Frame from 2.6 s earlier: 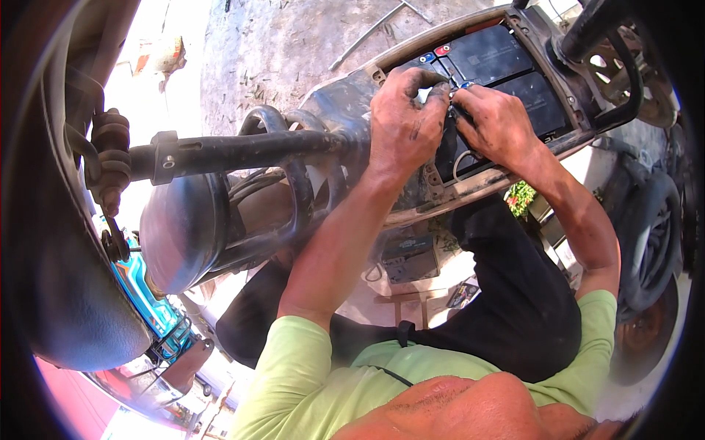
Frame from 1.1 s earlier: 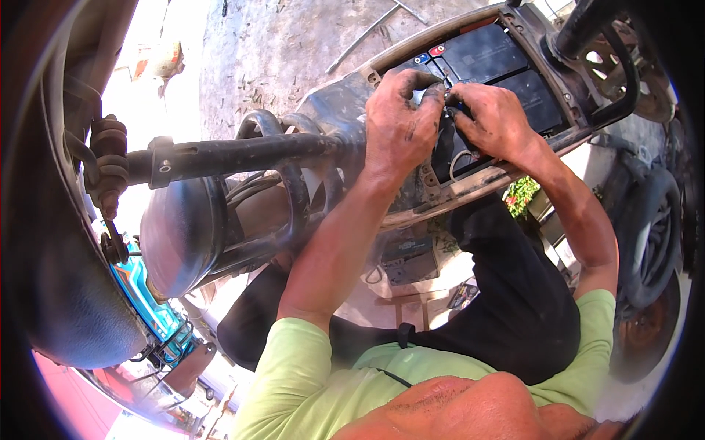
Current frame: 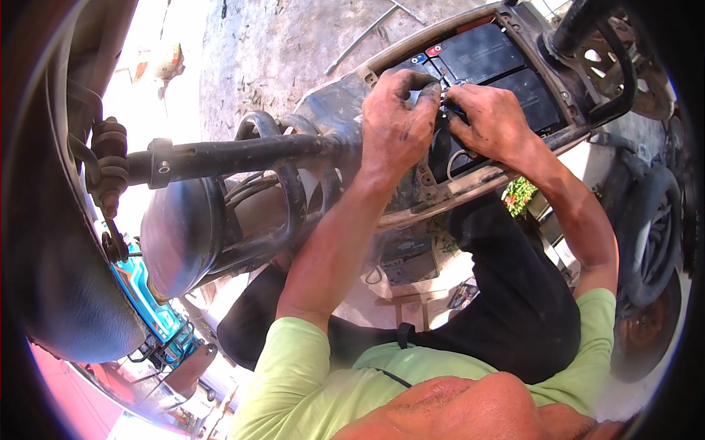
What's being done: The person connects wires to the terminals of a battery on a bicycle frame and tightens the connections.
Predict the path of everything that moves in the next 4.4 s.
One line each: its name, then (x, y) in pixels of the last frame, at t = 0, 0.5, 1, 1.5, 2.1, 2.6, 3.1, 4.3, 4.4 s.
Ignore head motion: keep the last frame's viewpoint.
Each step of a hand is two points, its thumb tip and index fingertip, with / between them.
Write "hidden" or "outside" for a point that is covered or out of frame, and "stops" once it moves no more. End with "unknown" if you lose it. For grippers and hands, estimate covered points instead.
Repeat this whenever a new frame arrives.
short dark battery jumper wire: (446, 99) (447, 99) (447, 100) (446, 98) (483, 86) (454, 137) (456, 139) stops
right hand: (453, 116)/(452, 97) (452, 113)/(454, 97) (453, 115)/(453, 95) (452, 114)/(453, 98) (486, 92)/(492, 81) (478, 126)/(474, 112) (477, 130)/(481, 116) (477, 126)/(478, 110) (478, 126)/(478, 110)

